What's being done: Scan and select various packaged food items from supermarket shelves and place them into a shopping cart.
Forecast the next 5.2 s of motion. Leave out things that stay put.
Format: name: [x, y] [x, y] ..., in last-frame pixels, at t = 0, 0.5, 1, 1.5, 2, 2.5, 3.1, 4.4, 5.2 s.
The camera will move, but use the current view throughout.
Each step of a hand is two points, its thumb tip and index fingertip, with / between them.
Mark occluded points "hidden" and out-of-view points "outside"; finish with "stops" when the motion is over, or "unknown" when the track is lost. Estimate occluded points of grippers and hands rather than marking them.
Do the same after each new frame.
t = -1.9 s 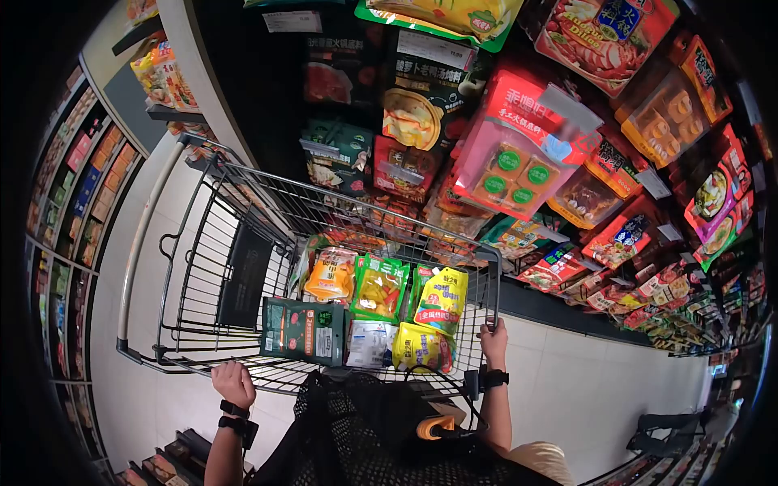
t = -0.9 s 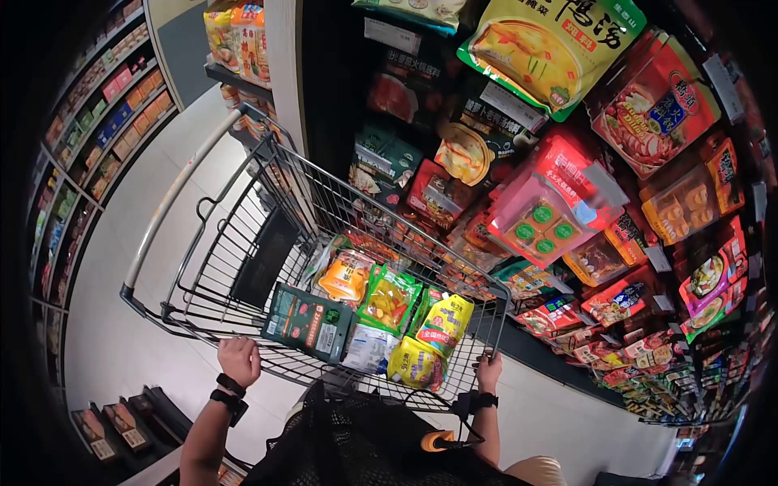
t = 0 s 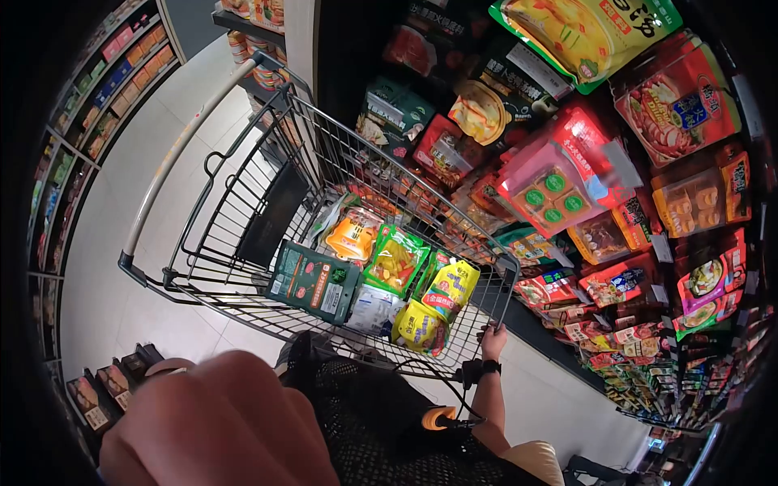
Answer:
metal shopping cart: [333, 241] [341, 253] [345, 255] [347, 255] [349, 254] [349, 257] [350, 253] [349, 242] [373, 266]
right hand: [491, 324]/[490, 321] [496, 329]/[496, 327] [497, 327]/[497, 326] [499, 328]/[498, 326] [496, 327]/[496, 325] [497, 327]/[497, 325] [496, 329]/[496, 326] [496, 320]/[496, 318] [512, 345]/[511, 344]

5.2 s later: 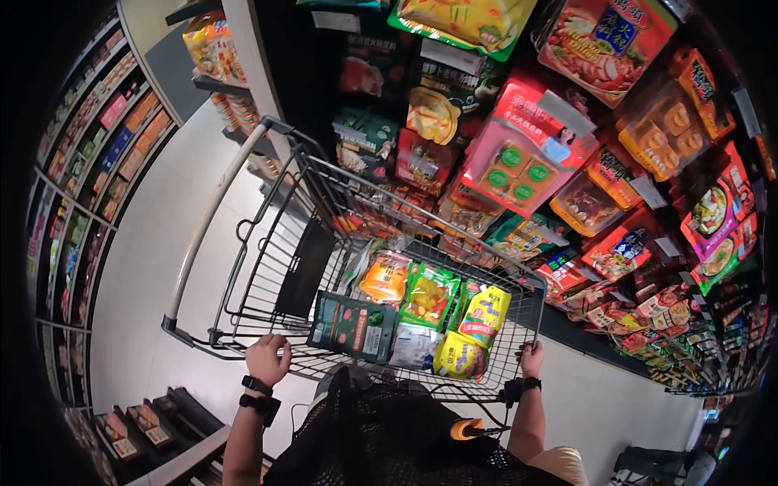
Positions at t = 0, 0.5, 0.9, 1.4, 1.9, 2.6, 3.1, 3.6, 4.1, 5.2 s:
metal shopping cart: [367, 282] [393, 280] [393, 272] [388, 268] [386, 269] [382, 275] [380, 287] stops
pink-red hot pot base pack with four green labels: [526, 151] [526, 151] [524, 143] [521, 140] [523, 154] [484, 215] [475, 243] [455, 273] [456, 288] [494, 274]
left hand: [288, 343]/[284, 344] [309, 344]/[305, 347] [306, 343]/[303, 346] [305, 338]/[302, 343] [305, 337]/[302, 343] [303, 339]/[300, 344] [345, 314]/[347, 305] [423, 307]/[423, 284] [415, 317]/[405, 306] [471, 388]/[495, 325]
right hand: [528, 342]/[527, 341] [563, 261]/[577, 254] [525, 187]/[545, 187] [521, 177]/[527, 178] [535, 182]/[534, 172] [500, 249]/[502, 232] [496, 279]/[494, 259] [477, 312]/[475, 286] [469, 325]/[463, 307] [476, 297]/[452, 290]

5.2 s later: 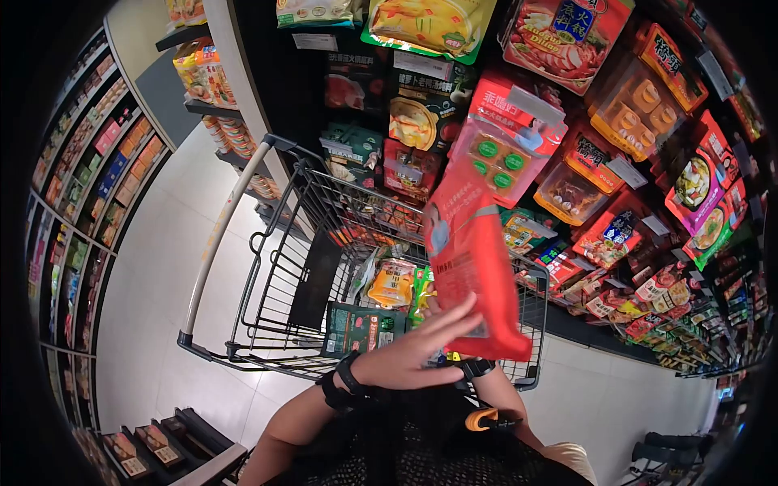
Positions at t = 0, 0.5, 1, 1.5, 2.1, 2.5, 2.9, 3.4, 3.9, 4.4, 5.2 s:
metal shopping cart: [370, 287] [370, 287] [370, 287] [372, 285] [387, 274] [382, 277] [379, 282] [384, 278] [379, 277] [386, 277] [414, 300]
pink-red hot pot base pack with four green labels: [472, 261] [445, 260] [452, 277] [452, 333] [437, 320] [435, 317] [432, 309] [425, 305] [425, 311] [433, 307] [498, 336]
left hand: [459, 371]/[476, 309] [408, 307]/[420, 281] [383, 299]/[376, 277] [328, 350]/[322, 351] [329, 350]/[326, 356] [326, 353]/[321, 360] [324, 349]/[319, 355] [326, 346]/[321, 353] [324, 350]/[319, 356] [327, 345]/[322, 350] [334, 354]/[328, 355]
right hand: [462, 290]/[437, 285] [478, 271]/[471, 262] [472, 299]/[480, 279] [468, 331]/[472, 324] [454, 315]/[455, 311] [461, 312]/[472, 307] [448, 333]/[450, 325] [429, 342]/[444, 322] [417, 348]/[408, 333] [446, 325]/[448, 317] [534, 335]/[535, 341]

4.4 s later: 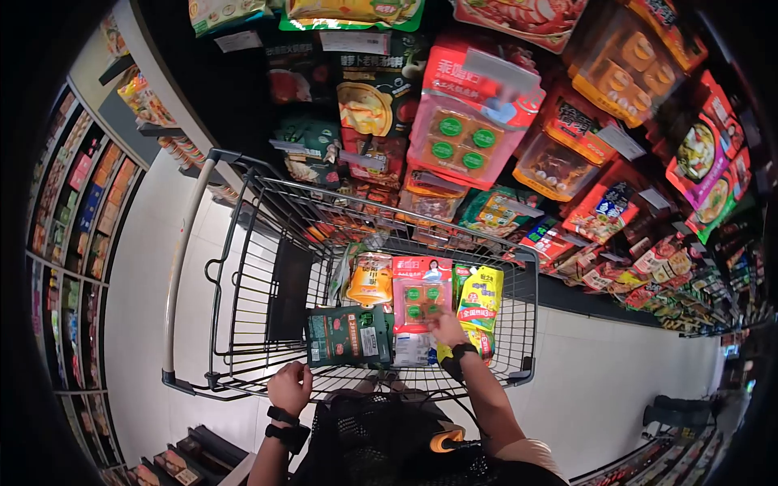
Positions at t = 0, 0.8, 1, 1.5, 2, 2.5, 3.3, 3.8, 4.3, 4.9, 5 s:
metal shopping cart: [353, 289] [385, 307] [419, 319] [472, 337] [516, 341] [563, 347] [584, 351] [583, 347] [602, 355] [622, 368] [622, 370]
pink-red hot pot base pack with four green labels: [422, 294] [632, 356] stops
left hand: [306, 366]/[302, 371] [316, 371]/[311, 372] [325, 376]/[320, 377] [376, 393]/[369, 397] [449, 409]/[436, 415] [486, 411]/[479, 414] [526, 408]/[517, 413] [542, 413]/[532, 417] [562, 421]/[555, 426] [588, 425]/[580, 430] [591, 427]/[582, 432]
right hand: [432, 321]/[433, 312] [526, 321]/[528, 327] [535, 334]/[536, 337] [557, 364]/[560, 363] [587, 366]/[588, 366] [604, 360]/[601, 361] [617, 360]/[616, 362] [623, 361]/[622, 362] [633, 362]/[632, 363] [645, 370]/[643, 371] [644, 373]/[643, 373]

